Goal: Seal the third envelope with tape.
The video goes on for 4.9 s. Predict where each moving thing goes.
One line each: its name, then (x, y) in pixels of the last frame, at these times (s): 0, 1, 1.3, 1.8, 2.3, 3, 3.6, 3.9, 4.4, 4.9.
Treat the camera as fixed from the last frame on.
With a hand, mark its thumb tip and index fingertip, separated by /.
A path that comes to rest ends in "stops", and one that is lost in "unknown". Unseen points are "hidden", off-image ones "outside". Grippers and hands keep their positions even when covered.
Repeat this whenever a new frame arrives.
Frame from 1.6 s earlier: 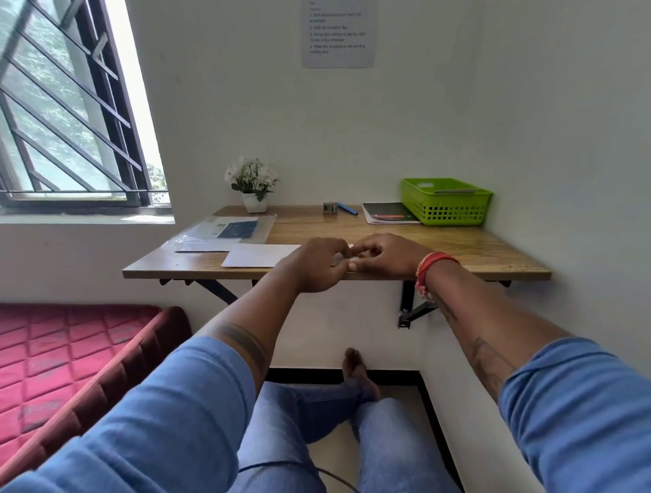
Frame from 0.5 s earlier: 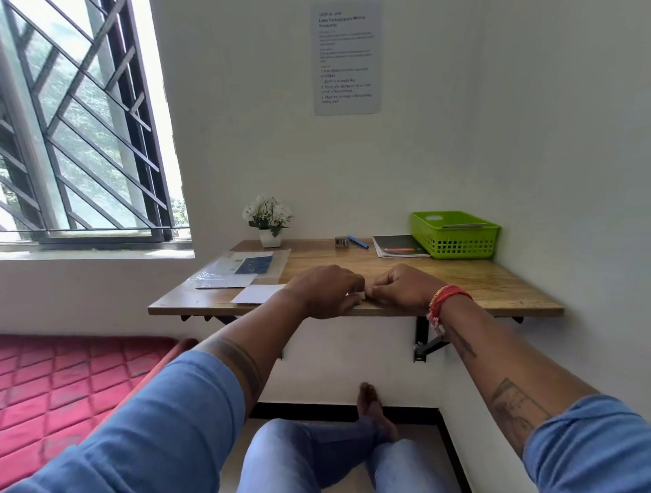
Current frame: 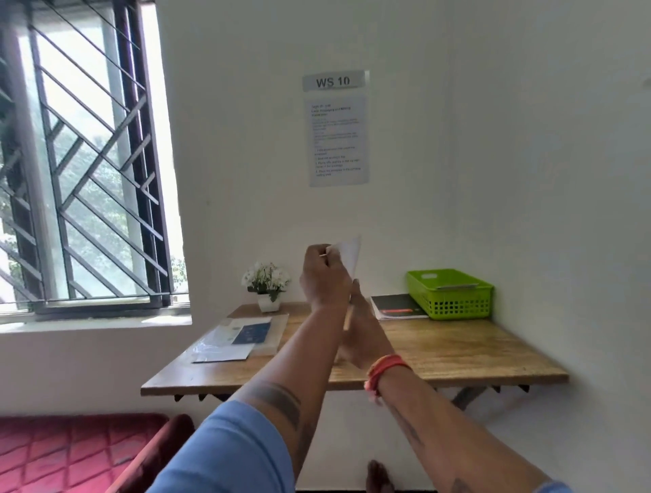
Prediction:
white envelope: (349, 261) (333, 347) (337, 347) (338, 346) (343, 348) (343, 347) (353, 352) stops
left hand: (328, 250)/(331, 249) (288, 344)/(288, 335) (321, 346)/(324, 343) (327, 352)/(322, 338) (328, 354)/(322, 338) (335, 352)/(328, 344) (332, 299)/(336, 300) (337, 307)/(339, 302) (341, 298)/(340, 299) (343, 301)/(344, 301)
right hand: (326, 325)/(347, 282) (339, 358)/(331, 345) (336, 350)/(335, 356) (343, 351)/(347, 340) (377, 347)/(387, 339) (371, 343)/(379, 341) (359, 300)/(356, 297) (344, 305)/(350, 307) (346, 299)/(347, 297) (356, 294)/(356, 295)

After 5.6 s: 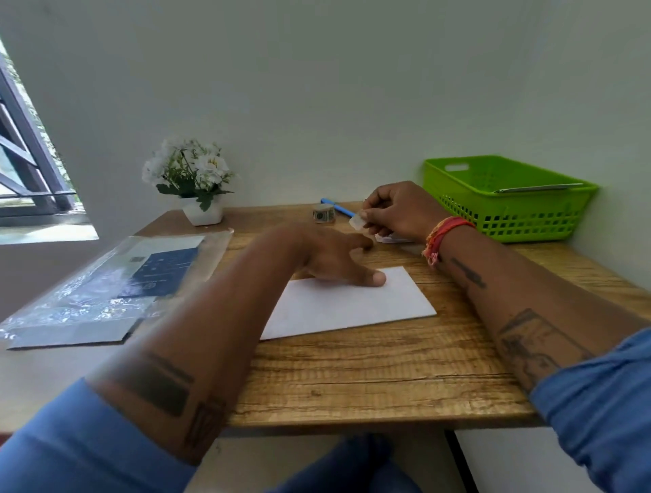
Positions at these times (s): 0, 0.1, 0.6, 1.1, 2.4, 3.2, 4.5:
white envelope: (336, 302) (333, 289) (314, 272) stops
small postage stamp: (357, 222) (361, 221) (371, 243) (366, 254) (372, 255) (370, 252) (371, 231)
left hand: (391, 275)/(373, 245) (387, 264)/(376, 241) (359, 244)/(361, 245) (358, 244)/(362, 242) (337, 237)/(366, 247) (359, 241)/(358, 243) (361, 227)/(361, 229)
right hand: (364, 215)/(364, 214) (366, 213)/(366, 213) (373, 235)/(370, 234) (367, 251)/(366, 252) (382, 234)/(367, 247) (377, 250)/(372, 242) (366, 247)/(366, 229)

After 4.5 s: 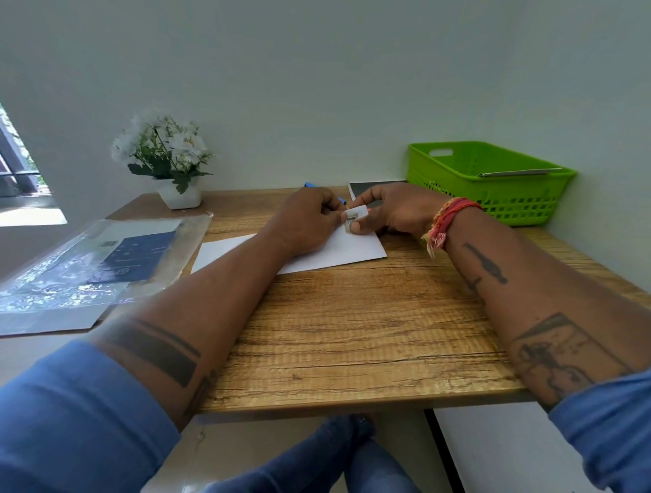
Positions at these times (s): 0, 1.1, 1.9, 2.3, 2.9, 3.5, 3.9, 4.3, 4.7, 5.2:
small postage stamp: (355, 215) (351, 227) (348, 207) (350, 215) (357, 224) (353, 224) (356, 222) (355, 224) (355, 223) (357, 217)
right hand: (350, 231)/(350, 213) (353, 220)/(354, 218) (353, 210)/(348, 210) (359, 210)/(352, 210) (353, 216)/(344, 213) (348, 219)/(352, 218) (349, 223)/(361, 208) (359, 214)/(363, 208) (355, 217)/(358, 204) (355, 232)/(353, 211)

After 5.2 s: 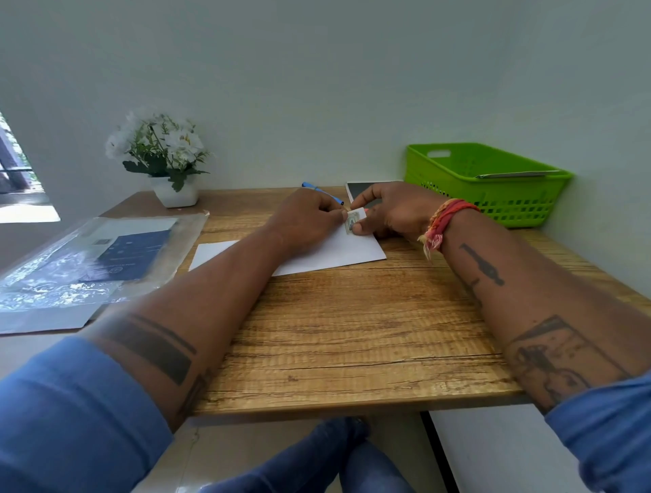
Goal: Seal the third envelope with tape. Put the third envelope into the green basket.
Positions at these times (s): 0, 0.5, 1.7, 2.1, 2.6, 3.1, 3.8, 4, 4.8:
white envelope: (295, 255) (295, 255) (332, 201) (326, 196) (315, 191) (313, 183) (379, 137) (398, 117) (504, 159)
small postage stamp: (355, 218) (352, 223) (388, 176) (395, 176) (385, 173) (382, 162) (424, 52) (424, 26) hidden
left hand: (342, 207)/(342, 220) (343, 209)/(343, 220) (290, 176)/(259, 154) (263, 168)/(245, 161) (254, 163)/(235, 158) (249, 159)/(234, 157) (314, 179)/(315, 176) (348, 177)/(347, 179) (477, 156)/(490, 173)
right hand: (353, 233)/(351, 211) (362, 213)/(357, 205) (398, 188)/(392, 170) (386, 166)/(390, 172) (372, 188)/(372, 184) (374, 187)/(372, 179) (358, 171)/(359, 171) (396, 145)/(400, 144) (533, 156)/(500, 153)

